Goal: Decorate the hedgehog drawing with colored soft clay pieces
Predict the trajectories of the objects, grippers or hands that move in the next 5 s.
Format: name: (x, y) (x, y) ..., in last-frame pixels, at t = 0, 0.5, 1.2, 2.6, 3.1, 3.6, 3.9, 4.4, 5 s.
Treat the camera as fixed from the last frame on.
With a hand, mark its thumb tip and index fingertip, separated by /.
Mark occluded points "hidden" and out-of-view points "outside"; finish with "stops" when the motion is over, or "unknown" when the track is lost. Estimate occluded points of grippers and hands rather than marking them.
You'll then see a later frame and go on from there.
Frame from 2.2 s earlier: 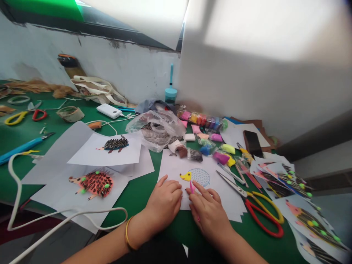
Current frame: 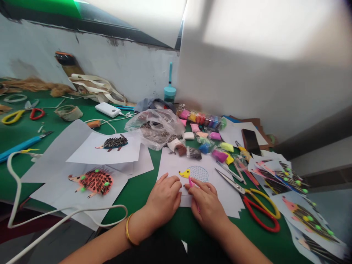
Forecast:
pink plastic clay sculpting tool: (193, 192) (196, 194) (196, 197) (204, 196) (200, 197) stops
right hand: (196, 198)/(186, 193) (198, 198)/(189, 195) (199, 200)/(190, 195) (204, 198)/(197, 191) (200, 197)/(194, 193) stops

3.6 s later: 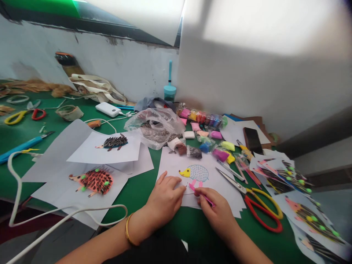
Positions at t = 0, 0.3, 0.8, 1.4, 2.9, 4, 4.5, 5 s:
pink plastic clay sculpting tool: (201, 195) (199, 194) (200, 195) (200, 194) (204, 198) (202, 200) (207, 198) (208, 197)
left hand: (180, 194)/(186, 190) (181, 194)/(186, 190) (181, 194)/(187, 190) (181, 193)/(187, 189) (187, 200)/(192, 191) (187, 200)/(191, 192) (192, 205)/(195, 185) (193, 207)/(194, 183)

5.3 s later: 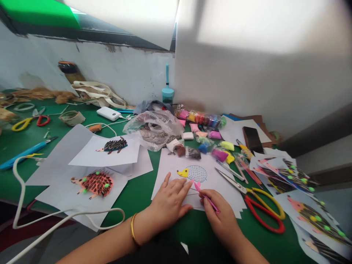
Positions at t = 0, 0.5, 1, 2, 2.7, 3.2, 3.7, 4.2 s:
pink plastic clay sculpting tool: (207, 198) (209, 195) (209, 195) (208, 195) (208, 196) (189, 191) (198, 199) (199, 198)
left hand: (192, 205)/(192, 183) (188, 205)/(186, 186) (188, 205)/(185, 186) (182, 201)/(179, 187) (184, 205)/(181, 189) (183, 205)/(180, 193) (185, 207)/(182, 189) (186, 207)/(184, 190)
right hand: (205, 200)/(199, 194) (207, 199)/(200, 190) (206, 199)/(200, 190) (205, 198)/(199, 190) (205, 200)/(199, 191) (191, 203)/(184, 193) (196, 201)/(189, 194) (198, 201)/(190, 193)

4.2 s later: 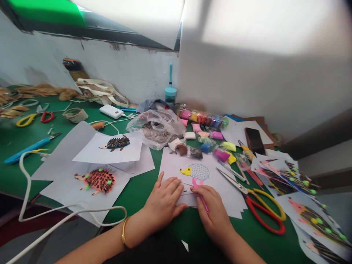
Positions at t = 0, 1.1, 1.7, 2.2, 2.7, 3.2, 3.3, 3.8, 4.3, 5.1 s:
pink plastic clay sculpting tool: (201, 197) (197, 198) (193, 195) (199, 195) (191, 195) (184, 190) (183, 189) (185, 191) (193, 194) (208, 198)
left hand: (187, 205)/(185, 188) (186, 203)/(183, 192) (186, 202)/(186, 187) (187, 207)/(187, 191) (181, 195)/(182, 185) stops
right hand: (199, 199)/(192, 192) (196, 203)/(189, 196) (193, 202)/(185, 192) (197, 200)/(191, 192) (193, 202)/(183, 194) (189, 202)/(181, 197) (188, 201)/(180, 196) (188, 202)/(181, 197) (197, 203)/(188, 196) (202, 198)/(200, 199)

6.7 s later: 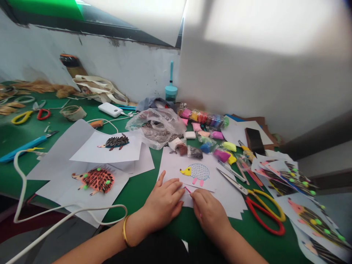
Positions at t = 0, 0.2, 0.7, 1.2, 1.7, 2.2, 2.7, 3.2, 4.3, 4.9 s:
pink plastic clay sculpting tool: (193, 197) (193, 196) (194, 198) (192, 196) (192, 195) (196, 198) (199, 197) (200, 197) (198, 195) (203, 195)
right hand: (196, 199)/(189, 198) (198, 199)/(190, 195) (196, 199)/(191, 198) (196, 199)/(190, 198) (195, 198)/(189, 196) (197, 199)/(192, 196) (195, 196)/(193, 196) (197, 195)/(194, 196) (195, 193)/(192, 194) (200, 193)/(197, 193)

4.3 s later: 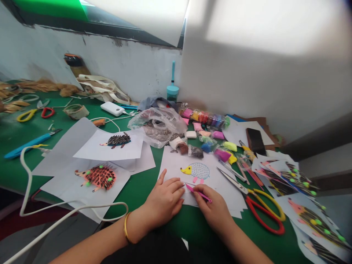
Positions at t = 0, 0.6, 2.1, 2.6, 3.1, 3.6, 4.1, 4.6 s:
pink plastic clay sculpting tool: (199, 194) (204, 194) (198, 191) (199, 191) (199, 191) (217, 187) (216, 181) (214, 180)
left hand: (183, 199)/(187, 192) (185, 200)/(187, 192) (185, 201)/(188, 191) (185, 201)/(188, 192) (185, 201)/(188, 192) (185, 200)/(186, 193) (205, 216)/(205, 197) (203, 217)/(204, 198)
right hand: (195, 192)/(193, 192) (200, 192)/(197, 192) (195, 189)/(192, 190) (196, 189)/(193, 190) (197, 189)/(194, 190) (213, 184)/(210, 184) (215, 179)/(211, 179) (213, 177)/(209, 180)

